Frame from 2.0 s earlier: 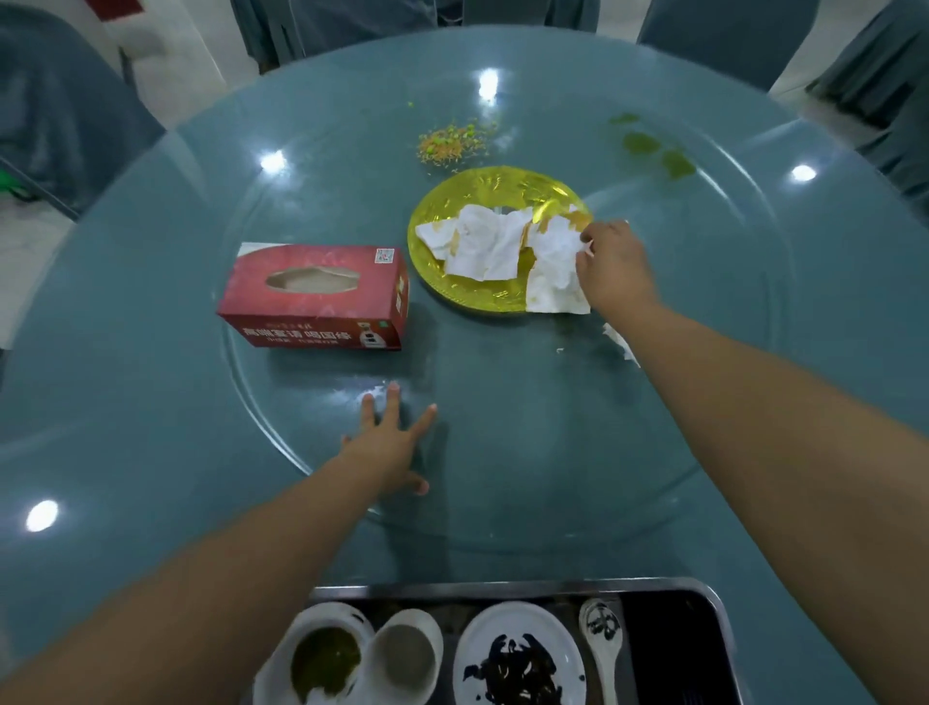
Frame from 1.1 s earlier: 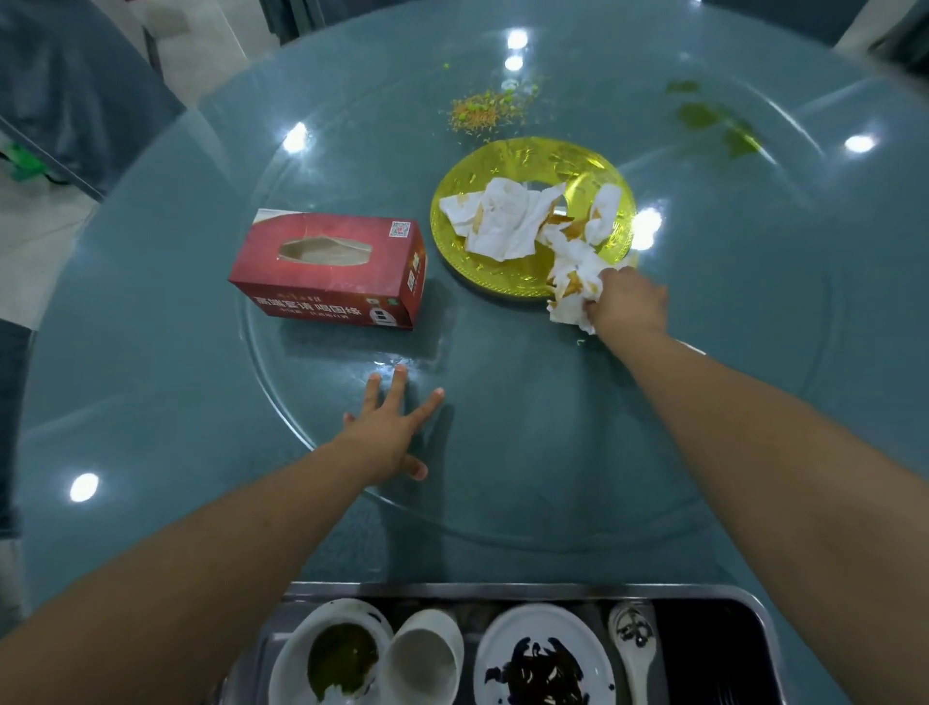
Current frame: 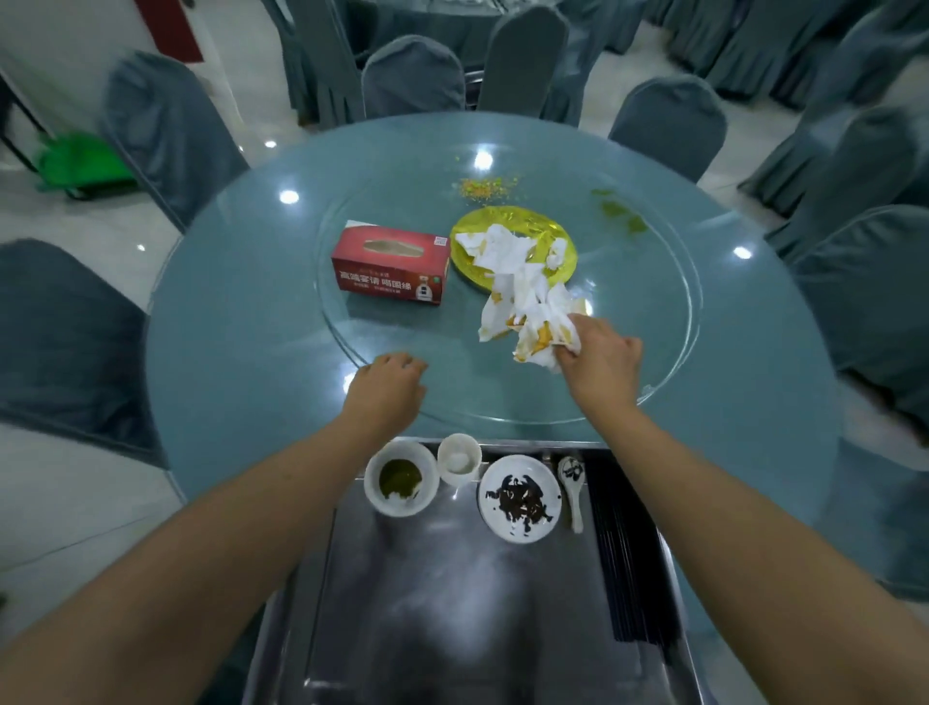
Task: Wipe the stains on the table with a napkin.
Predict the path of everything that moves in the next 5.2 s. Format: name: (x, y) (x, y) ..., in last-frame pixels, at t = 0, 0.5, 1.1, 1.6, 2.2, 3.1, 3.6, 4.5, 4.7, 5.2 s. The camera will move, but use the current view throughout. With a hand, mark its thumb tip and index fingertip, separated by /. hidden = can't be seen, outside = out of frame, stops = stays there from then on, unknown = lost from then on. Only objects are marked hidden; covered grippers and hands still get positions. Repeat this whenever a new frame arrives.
large bunch of stained napkins: (531, 315) (490, 400) (379, 573) (376, 634) stops
small orange-stained napkin: hidden hidden (475, 389) (475, 389) (471, 376) (539, 333) (568, 330) (479, 240) (475, 240) (472, 243)
small folded stained napkin: (579, 307) (579, 307) (579, 307) (579, 307) (579, 307) (605, 336) hidden hidden hidden hidden
crumpled white napkin: (493, 247) (493, 247) (493, 247) (493, 247) (493, 247) (493, 247) (493, 247) (503, 241) (510, 246) (513, 246)
left hand: (422, 383)/(423, 361) (405, 511)/(403, 478) (295, 654)/(297, 615) (306, 521)/(317, 493) (405, 393)/(409, 381) (465, 355)/(465, 336) (459, 365)/(470, 339) (474, 372)/(461, 337) stops
right hand: (561, 348)/(567, 325) (523, 487)/(529, 447) (397, 647)/(393, 605) (378, 525)/(375, 510) (485, 374)/(482, 372) (559, 327)/(553, 326) (583, 333)/(589, 337) (497, 241)/(499, 238) (489, 243)/(495, 237) (489, 243)/(490, 242)

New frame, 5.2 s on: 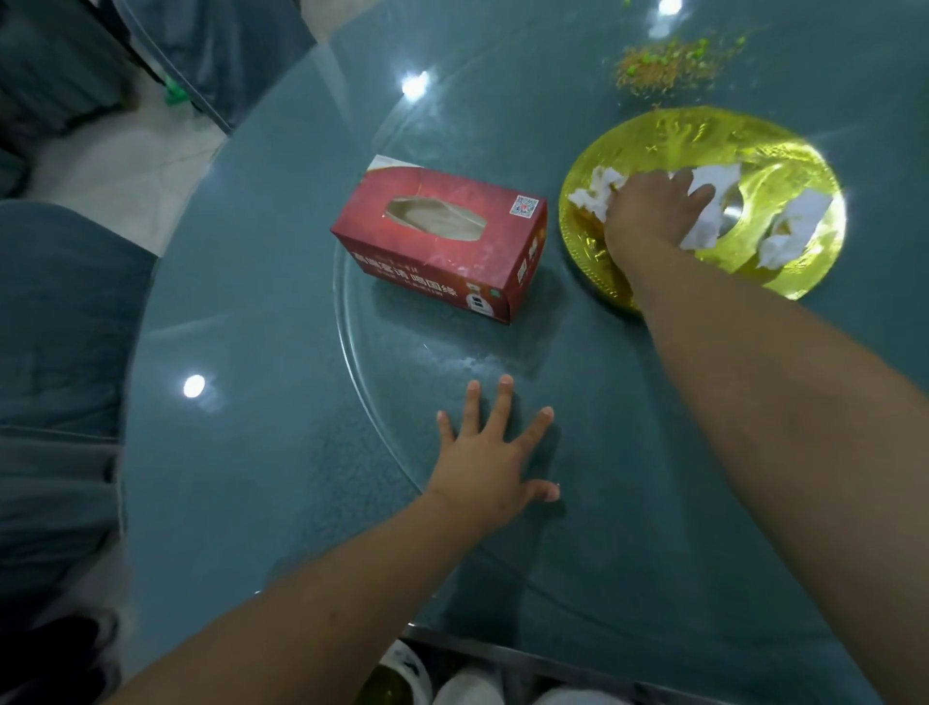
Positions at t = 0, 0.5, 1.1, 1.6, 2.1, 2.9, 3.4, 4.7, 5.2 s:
red tissue box: (440, 237) (440, 237) (440, 237) (440, 237) (440, 237) (440, 237) (440, 237) (440, 237) (509, 337)
glass turntable with gold hub: (703, 206) (703, 206) (703, 206) (703, 206) (703, 206) (703, 206) (703, 206) (689, 208) (684, 213)
small orange-stained napkin: (602, 196) (657, 253) (746, 242) (713, 405) outside outside outside hidden hidden
crumpled white napkin: (690, 204) (695, 237) (794, 227) (740, 368) (727, 582) outside outside stops
small crumpled white napkin: (794, 228) (794, 228) (869, 218) (795, 360) outside hidden hidden hidden hidden
left hand: (557, 488)/(546, 405) (556, 488)/(544, 404) (551, 485)/(542, 404) (544, 477)/(535, 399) (438, 600)/(451, 548) outside (385, 683)/(403, 608) (471, 503)/(487, 472) (387, 420)/(381, 419)
right hand: (636, 200)/(641, 193) (690, 258)/(693, 249) (783, 258)/(794, 251) (762, 441)/(770, 430) outside outside outside (580, 413)/(585, 406) (571, 403)/(591, 347)

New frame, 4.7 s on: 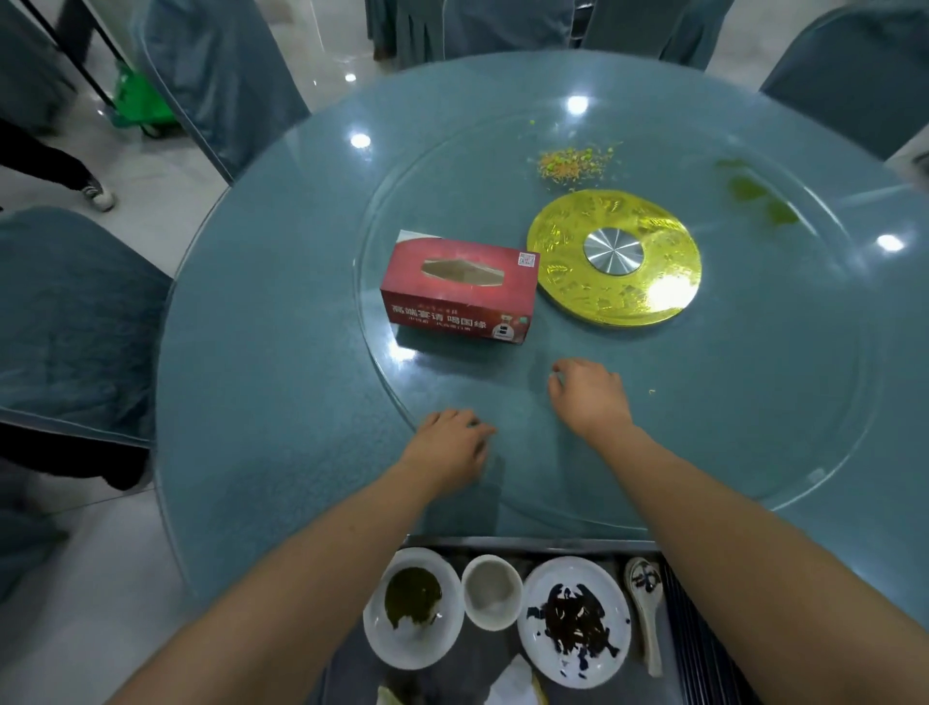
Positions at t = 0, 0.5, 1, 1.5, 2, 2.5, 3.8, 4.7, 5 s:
red tissue box: (460, 288) (500, 334) (545, 369) (574, 397) (602, 411) (592, 371) (580, 428) (574, 419) (561, 422)
clean white napkin: hidden hidden hidden hidden hidden hidden (601, 414) (587, 398) (567, 399)
left hand: (484, 443)/(490, 425) (431, 379)/(421, 382) (451, 448)/(442, 416) (507, 416)/(478, 361) (560, 484)/(541, 386) (546, 445)/(543, 365) (545, 461)/(522, 388) (521, 429)/(514, 407) (513, 420)/(504, 400)
right hand: (558, 374)/(558, 374) (555, 365)/(564, 332) (594, 384)/(607, 379) (621, 431)/(645, 415) (636, 479)/(640, 452) (645, 481)/(645, 468) (613, 425)/(613, 426) (597, 433)/(600, 438) (571, 428)/(575, 423)

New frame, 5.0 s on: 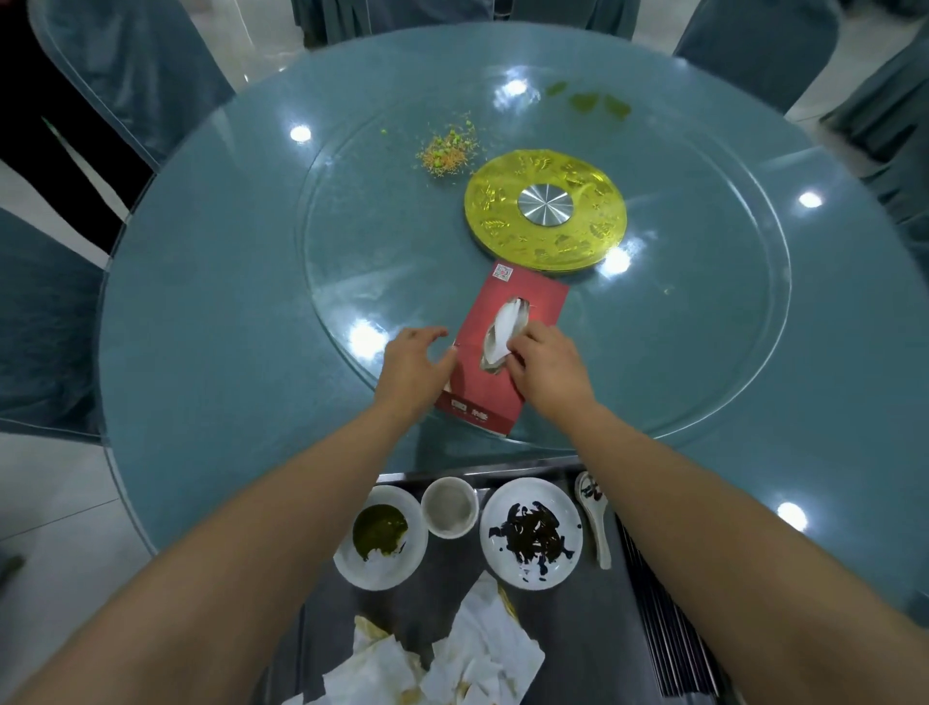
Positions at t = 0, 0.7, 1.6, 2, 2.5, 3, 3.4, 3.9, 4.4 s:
clean white napkin: (505, 330) (510, 326) (510, 327) (504, 329) (522, 317) (563, 316) (580, 285) (569, 327) (536, 305)
clean white napkin: hidden hidden (493, 332) (490, 341) (492, 330) (490, 320) (503, 261) (550, 346) (521, 321)
left hand: (457, 353)/(448, 339) (495, 353)/(492, 337) (478, 339)/(480, 334) (481, 341)/(482, 339) (476, 337)/(478, 336) (459, 318)/(460, 317) (486, 269)/(488, 269) (536, 351)/(531, 316) (514, 410)/(451, 337)
right hand: (511, 355)/(515, 352) (518, 366)/(497, 356) (511, 351)/(511, 358) (502, 345)/(511, 332) (529, 332)/(526, 329) (595, 321)/(595, 326) (600, 293)/(600, 297) (602, 324)/(600, 324) (542, 328)/(539, 321)

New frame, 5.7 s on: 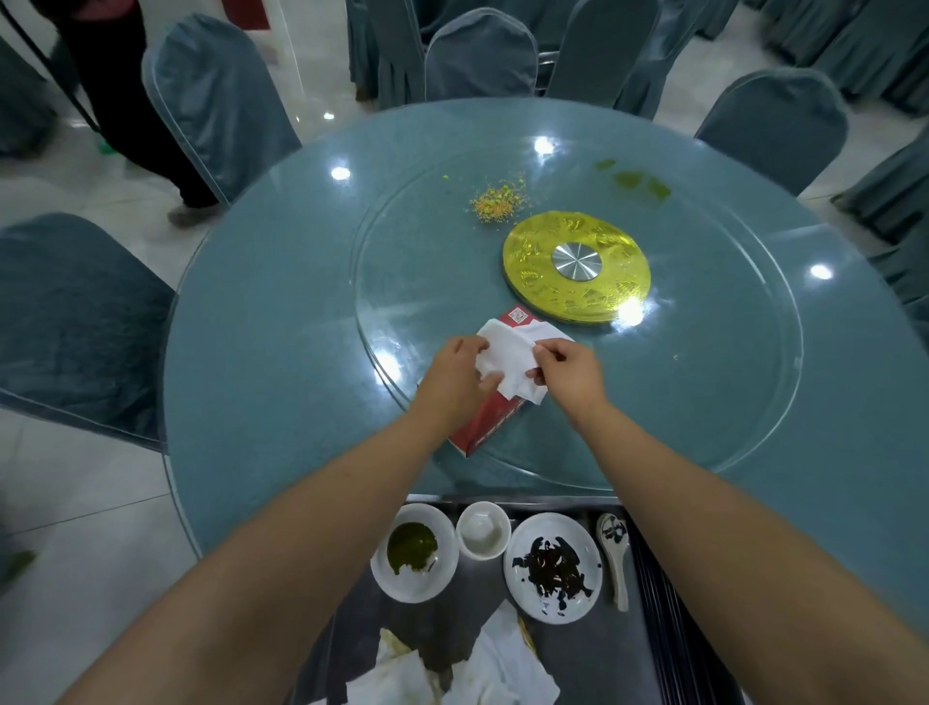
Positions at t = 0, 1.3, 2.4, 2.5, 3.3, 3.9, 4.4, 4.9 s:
clean white napkin: (520, 358) (503, 337) (533, 341) (535, 340) (528, 400) (608, 491) (659, 544) (653, 556)
left hand: (499, 374)/(484, 344) (461, 308)/(462, 309) (458, 285)/(455, 286) (481, 306)/(478, 302) (496, 416)/(505, 410) (576, 473)/(578, 433) (641, 519)/(635, 514) (554, 546)/(564, 527)
right hand: (542, 351)/(531, 354) (502, 348)/(520, 309) (562, 334)/(537, 320) (556, 334)/(537, 321) (554, 399)/(548, 383) (640, 482)/(632, 470) (682, 525)/(668, 526) (682, 563)/(676, 563)

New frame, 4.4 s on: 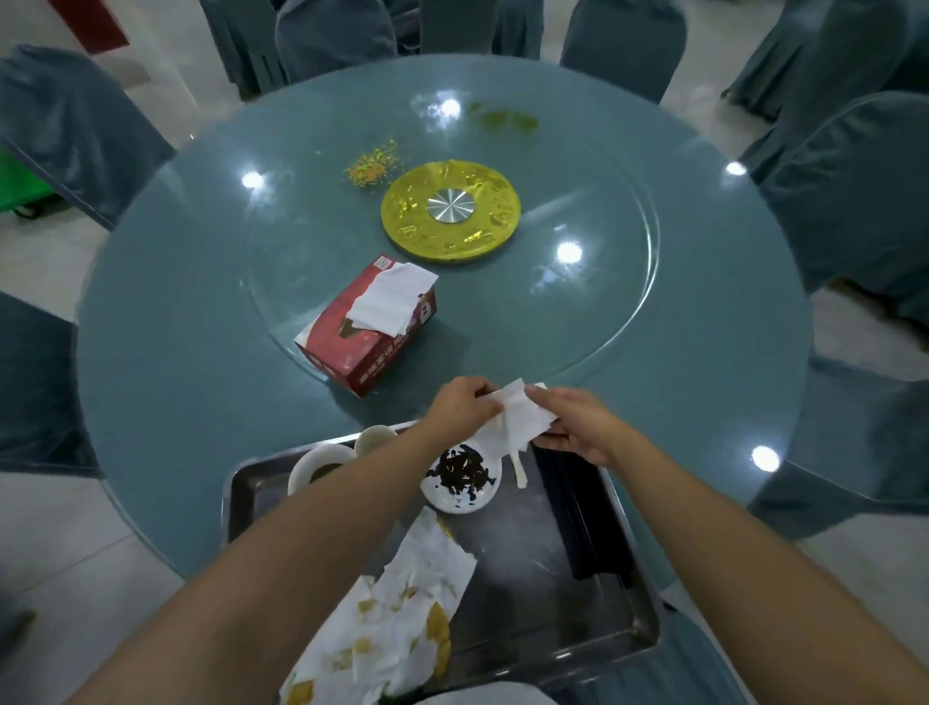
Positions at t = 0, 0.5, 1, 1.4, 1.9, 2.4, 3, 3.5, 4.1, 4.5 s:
clean white napkin: (515, 417) (533, 435) (533, 435) (536, 434) (540, 437) (553, 417) (506, 497) (380, 634) (87, 694) (9, 666)
small white plate with dark scraps: (462, 474) (462, 474) (465, 476) (464, 476) (464, 477) (479, 435) (396, 487) (227, 672) outside outside
left hand: (499, 402)/(498, 401) (452, 450)/(462, 434) (463, 440)/(478, 420) (461, 440)/(478, 419) (465, 429)/(477, 414) (462, 396)/(469, 395) (346, 493)/(345, 486) outside outside outside
right hand: (523, 396)/(520, 402) (555, 433)/(552, 435) (556, 433)/(553, 426) (557, 432)/(555, 424) (562, 433)/(561, 425) (569, 415)/(567, 410) (533, 506)/(522, 493) (415, 637)/(399, 641) (127, 687)/(106, 692) (56, 666)/(22, 668)

